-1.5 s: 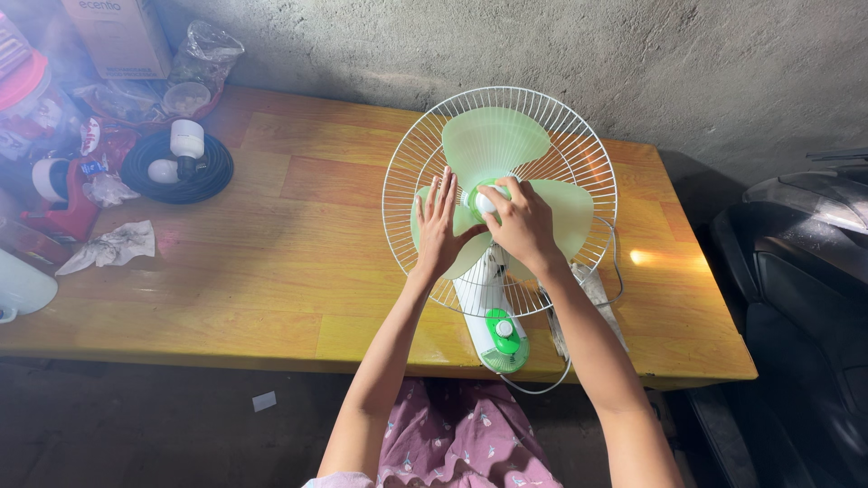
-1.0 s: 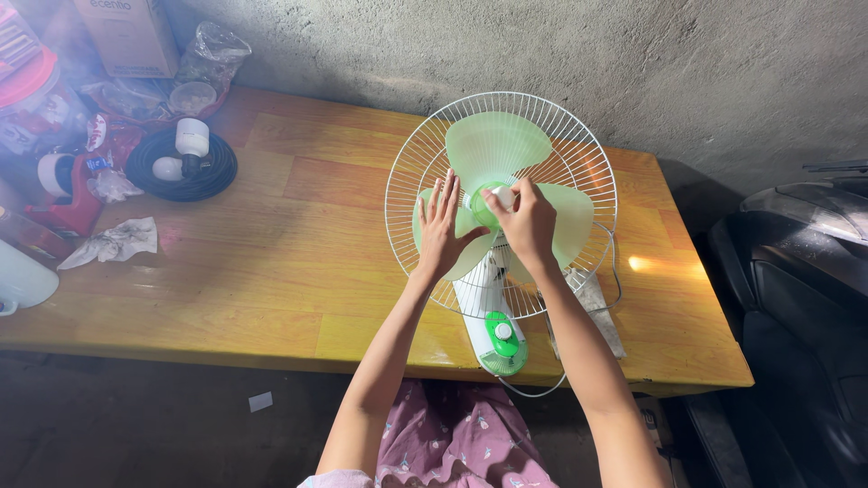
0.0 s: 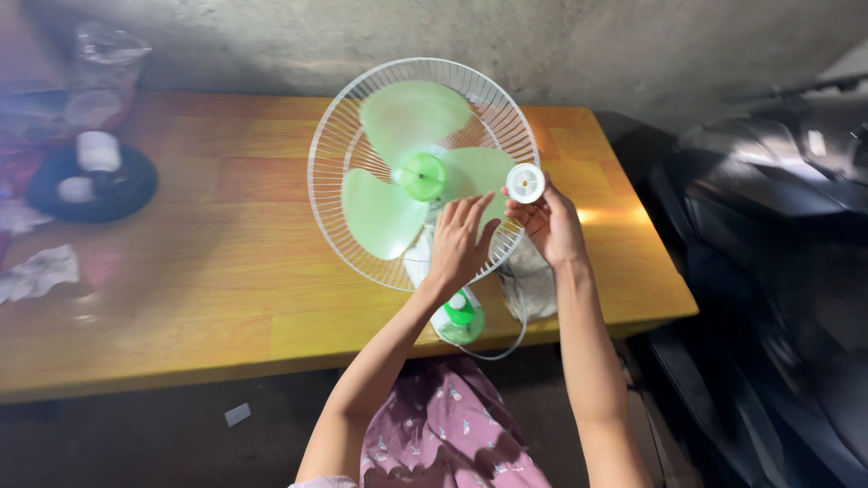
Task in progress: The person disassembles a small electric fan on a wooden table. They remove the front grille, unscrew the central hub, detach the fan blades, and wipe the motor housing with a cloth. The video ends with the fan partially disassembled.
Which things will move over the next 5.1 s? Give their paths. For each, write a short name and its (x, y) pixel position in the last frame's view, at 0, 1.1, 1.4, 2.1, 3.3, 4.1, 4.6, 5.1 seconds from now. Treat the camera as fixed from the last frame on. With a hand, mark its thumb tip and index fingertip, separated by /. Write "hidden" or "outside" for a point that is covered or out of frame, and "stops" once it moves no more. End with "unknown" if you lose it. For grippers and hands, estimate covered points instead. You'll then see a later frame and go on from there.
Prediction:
white round blade cap: (525, 183) (572, 284) (577, 289) (595, 308) stops
left hand: (496, 224)/(489, 194) (557, 304)/(558, 276) (562, 294)/(565, 264) (522, 227)/(520, 181) (421, 195)/(400, 184) (427, 194)/(405, 197) (425, 198)/(401, 177) (429, 218)/(396, 169)
right hand: (550, 178)/(521, 178) (570, 290)/(579, 278) (572, 274)/(591, 259) (539, 206)/(562, 170) (427, 187)/(447, 168) (430, 191)/(448, 171) (452, 190)/(454, 167) (458, 181)/(458, 169)

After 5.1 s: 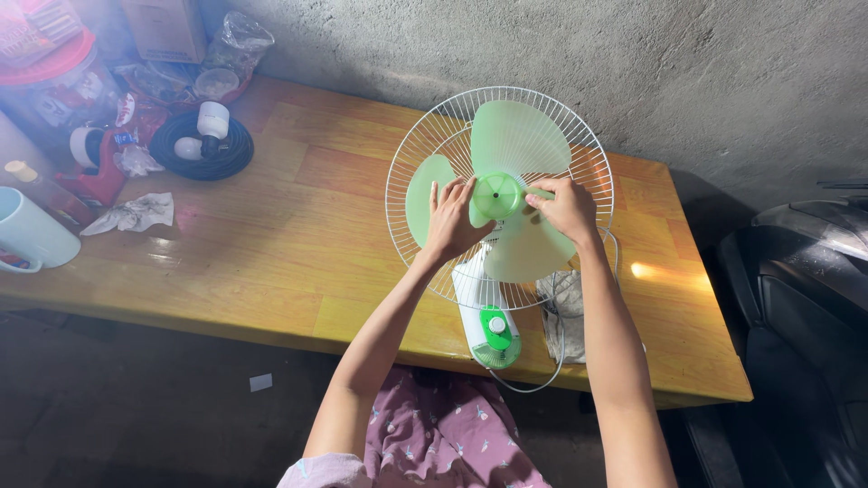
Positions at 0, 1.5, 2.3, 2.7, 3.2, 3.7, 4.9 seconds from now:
green three-blade fan propeller: (496, 197) (495, 198) (494, 198) (493, 196) (530, 178) (533, 184) (710, 241)
left hand: (492, 227)/(471, 176) (495, 254)/(473, 223) (505, 272)/(475, 223) (504, 275)/(473, 226) (501, 258)/(471, 217) (502, 250)/(472, 216) (686, 270)/(664, 239)
right hand: (527, 198)/(529, 187) (491, 226)/(488, 169) (495, 227)/(483, 172) (495, 228)/(483, 170) (512, 210)/(542, 145) (516, 214)/(546, 153) (715, 292)/(711, 292)

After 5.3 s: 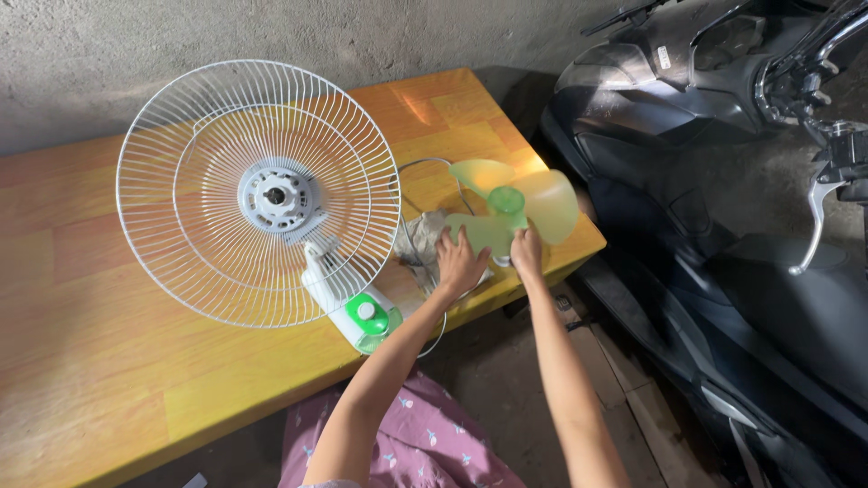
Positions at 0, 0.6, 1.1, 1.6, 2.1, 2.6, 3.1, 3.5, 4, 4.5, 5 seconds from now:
green three-blade fan propeller: (506, 205) (514, 219) (521, 229) stops
white grille lock nut: (277, 197) (277, 197) (277, 197) (277, 197) (277, 197) (290, 198) (290, 209) stops
left hand: (489, 250)/(460, 224) (488, 253)/(476, 245) (484, 260)/(470, 243) (450, 229)/(448, 187) (326, 241)/(304, 197) (316, 244)/(239, 210) (329, 245)/(243, 206) (322, 242)/(243, 209) stops
right hand: (520, 222)/(517, 219) (504, 242)/(506, 248) (492, 264)/(506, 251) (454, 207)/(474, 166) (340, 216)/(352, 164) (299, 227)/(290, 173) (297, 233)/(285, 184) (290, 233)/(281, 184) (284, 227)/(296, 187) (292, 225)/(295, 185) (295, 226)/(292, 187)

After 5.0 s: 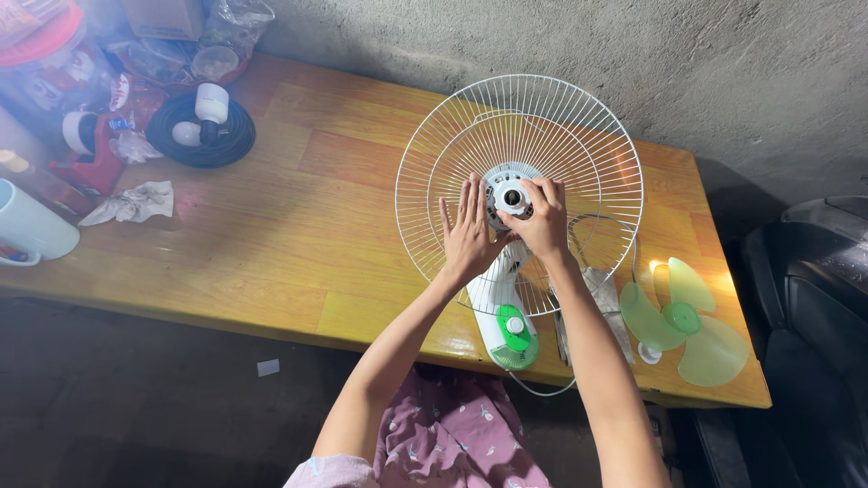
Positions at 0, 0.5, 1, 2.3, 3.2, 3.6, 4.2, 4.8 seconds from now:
left hand: (520, 235)/(478, 180) (486, 214)/(457, 173) (409, 205)/(397, 165) (407, 213)/(397, 163) stops

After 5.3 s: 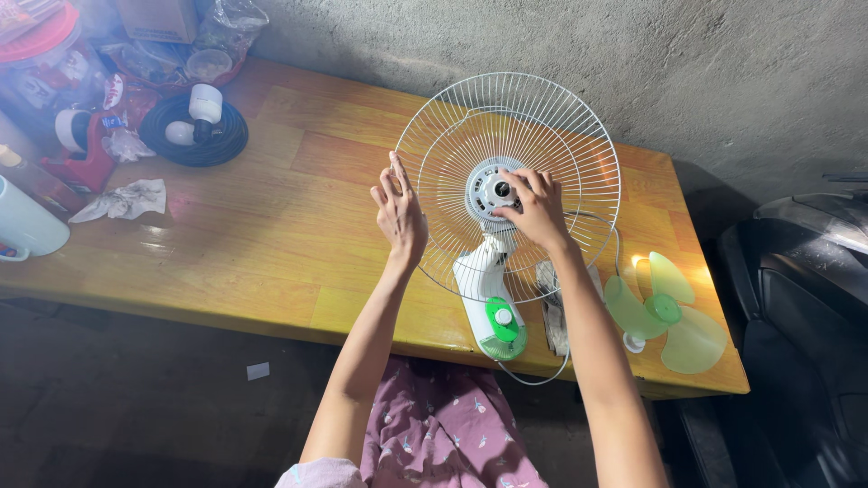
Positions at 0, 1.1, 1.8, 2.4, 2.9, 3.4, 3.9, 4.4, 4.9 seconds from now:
left hand: (398, 211)/(390, 154) (398, 208)/(389, 154) (397, 208)/(389, 153) (400, 205)/(391, 153) (396, 207)/(388, 153) (434, 198)/(388, 155) (408, 194)/(391, 158) (403, 192)/(395, 159) (437, 189)/(394, 160)

